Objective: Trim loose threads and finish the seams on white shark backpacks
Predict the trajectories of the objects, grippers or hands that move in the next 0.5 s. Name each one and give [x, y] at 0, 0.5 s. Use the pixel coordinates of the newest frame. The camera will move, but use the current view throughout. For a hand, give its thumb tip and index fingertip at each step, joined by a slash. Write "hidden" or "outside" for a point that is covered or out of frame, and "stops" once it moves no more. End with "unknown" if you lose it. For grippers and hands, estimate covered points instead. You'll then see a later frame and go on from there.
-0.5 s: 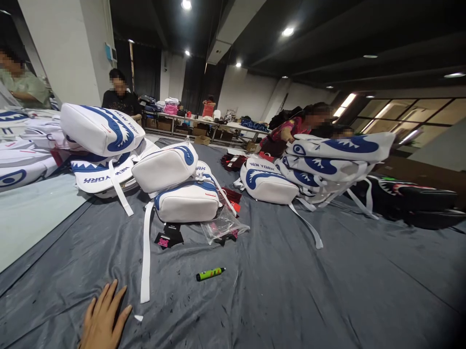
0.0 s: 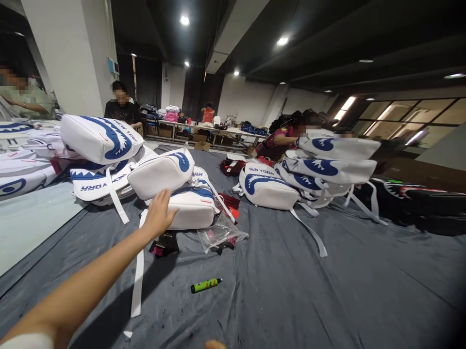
left hand: [176, 207]/[172, 191] [188, 217]/[190, 208]

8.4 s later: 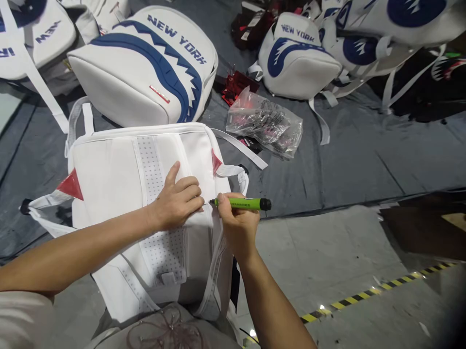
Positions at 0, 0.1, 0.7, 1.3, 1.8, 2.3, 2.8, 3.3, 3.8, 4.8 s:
white shark backpack: [151, 218] [151, 217] [149, 215] [154, 223] [162, 263] [178, 308] [176, 267] [173, 243] [175, 238] [161, 235]
green pen with black end: [241, 204] [239, 204] [238, 198] [240, 192] [235, 246] [227, 280] [210, 271] [209, 199] [206, 193] [209, 221]
left hand: [206, 205]/[198, 203] [206, 204]/[197, 203] [207, 203]/[199, 201] [208, 206]/[200, 201] [193, 188]/[189, 174] [190, 243]/[191, 238] [182, 203]/[213, 159] [184, 192]/[202, 156] [182, 192]/[202, 154] [183, 180]/[199, 157]
right hand: [220, 195]/[218, 203] [219, 195]/[217, 203] [218, 191]/[217, 205] [217, 189]/[215, 200] [227, 227]/[224, 207] [211, 260]/[210, 262] [194, 253]/[189, 250] [198, 197]/[206, 178] [198, 193]/[204, 174] [196, 219]/[188, 214]

